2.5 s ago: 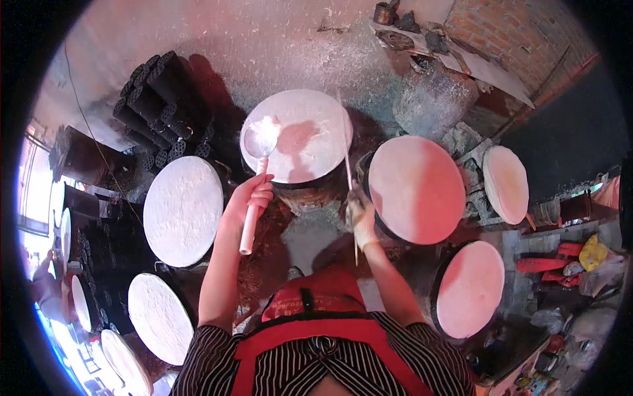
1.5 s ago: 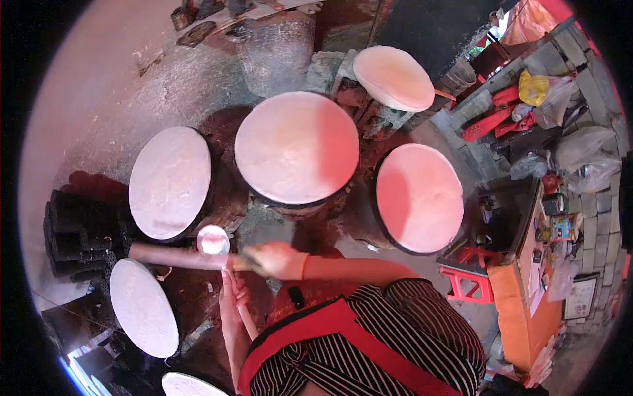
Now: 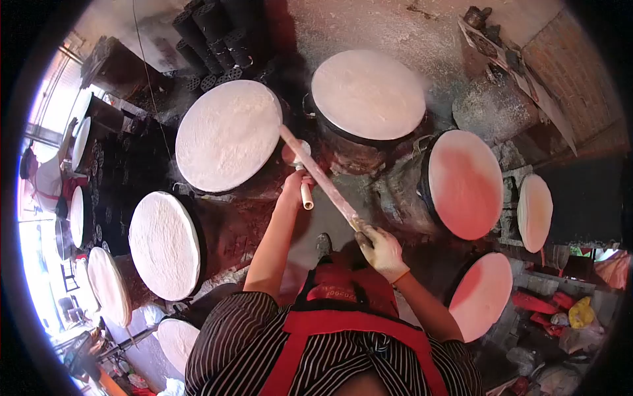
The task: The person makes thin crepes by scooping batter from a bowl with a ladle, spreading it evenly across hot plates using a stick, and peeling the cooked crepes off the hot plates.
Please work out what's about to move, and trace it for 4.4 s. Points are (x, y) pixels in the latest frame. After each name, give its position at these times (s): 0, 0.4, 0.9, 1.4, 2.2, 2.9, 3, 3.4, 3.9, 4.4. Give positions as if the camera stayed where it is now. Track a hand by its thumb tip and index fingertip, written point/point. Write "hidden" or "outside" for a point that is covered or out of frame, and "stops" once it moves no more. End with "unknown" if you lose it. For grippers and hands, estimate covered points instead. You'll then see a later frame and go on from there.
metal ladle with white handle: (301, 170) (300, 168) (303, 170) (306, 173) (386, 224) (425, 242) (417, 236) (402, 192) (418, 188) (415, 276)
long flat wooden spreading stick: (331, 190) (338, 193) (349, 198) (353, 203) (454, 231) (415, 253) (409, 249) (393, 206) (409, 204) (411, 294)
thin round crepe with golden center: (465, 184) (465, 184) (465, 184) (465, 184) (465, 184) (465, 184) (465, 184) (467, 186) (464, 183) (497, 202)
left hand: (305, 165)/(305, 165) (306, 166)/(308, 167) (309, 168)/(308, 172) (311, 171)/(311, 174) (384, 238)/(383, 238) (422, 245)/(426, 246) (414, 239)/(420, 239) (400, 194)/(404, 196) (413, 193)/(419, 194) (411, 280)/(417, 276)
right hand: (362, 240)/(362, 223) (367, 241)/(368, 230) (378, 240)/(378, 225) (380, 236)/(377, 219) (447, 271)/(461, 257) (495, 234)/(490, 231) (506, 226)/(514, 227) (510, 202)/(515, 205) (505, 181)/(513, 180) (526, 187)/(530, 186)

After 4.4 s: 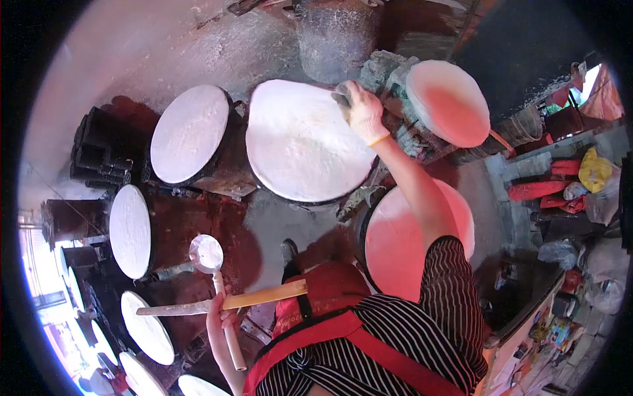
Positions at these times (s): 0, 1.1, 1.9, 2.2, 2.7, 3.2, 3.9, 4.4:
metal ladle with white handle: (220, 285) (274, 348) (267, 309) (266, 304) (297, 331) (296, 385) outside outside
long flat wooden spreading stick: (226, 303) (275, 364) (267, 328) (266, 321) (307, 350) (306, 394) outside outside
thin round crepe with golden center: (311, 142) (416, 241) (442, 238) (505, 153) (453, 102) stops
left hand: (215, 291)/(226, 284) (270, 359)/(274, 347) (266, 314)/(277, 309) (262, 311)/(273, 307) (290, 344)/(304, 330) (296, 393)/(301, 383) outside outside
right hand: (337, 93)/(343, 87) (478, 227)/(483, 222) (519, 223)/(518, 209) (570, 166)/(583, 154) (469, 141)/(470, 135) (347, 266)/(332, 258) outside outside

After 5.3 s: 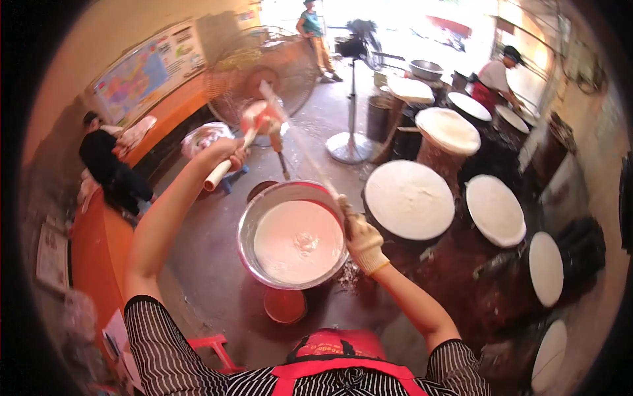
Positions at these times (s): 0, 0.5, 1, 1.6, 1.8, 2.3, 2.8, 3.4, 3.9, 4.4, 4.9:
metal ladle with white handle: (247, 141) (450, 302) hidden hidden hidden hidden (542, 391) (532, 383) (524, 379) (517, 380) (523, 378)
long flat wooden spreading stick: (321, 176) (474, 357) hidden outside outside outside outside outside outside outside outside
left hand: (244, 134)/(246, 147) (445, 298)/(437, 305) unknown
right hand: (348, 227)/(348, 201) (441, 388)/(455, 382) unknown

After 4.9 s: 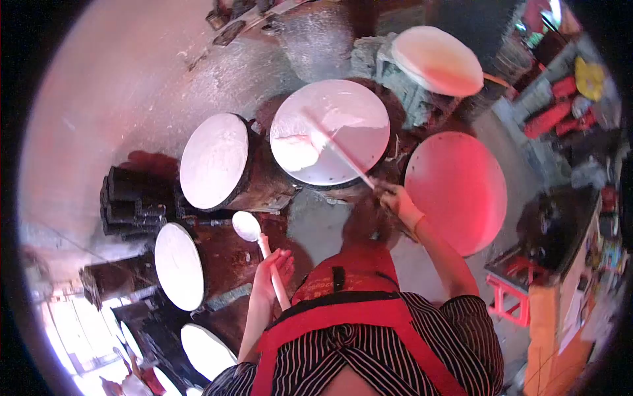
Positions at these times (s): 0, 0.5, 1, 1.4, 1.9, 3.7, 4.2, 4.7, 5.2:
metal ladle with white handle: (265, 249) (229, 290) (227, 302) (239, 295) (273, 278) (318, 187) (276, 230) (258, 249) (520, 231)
long flat wooden spreading stick: (358, 170) (286, 187) (314, 195) (294, 207) (341, 196) (353, 191) (337, 207) (382, 247) (499, 252)
left hand: (274, 250)/(280, 249) (240, 295)/(245, 284) (236, 307)/(242, 297) (250, 299)/(256, 289) (287, 282)/(292, 273) (324, 192)/(324, 189) (276, 229)/(282, 231) (261, 255)/(262, 256) (519, 235)/(519, 232)
right hand: (379, 190)/(374, 180) (286, 207)/(291, 194) (311, 206)/(315, 195) (303, 213)/(298, 206) (351, 217)/(349, 210) (362, 217)/(362, 207) (357, 236)/(357, 223) (383, 275)/(386, 262) (496, 266)/(492, 258)

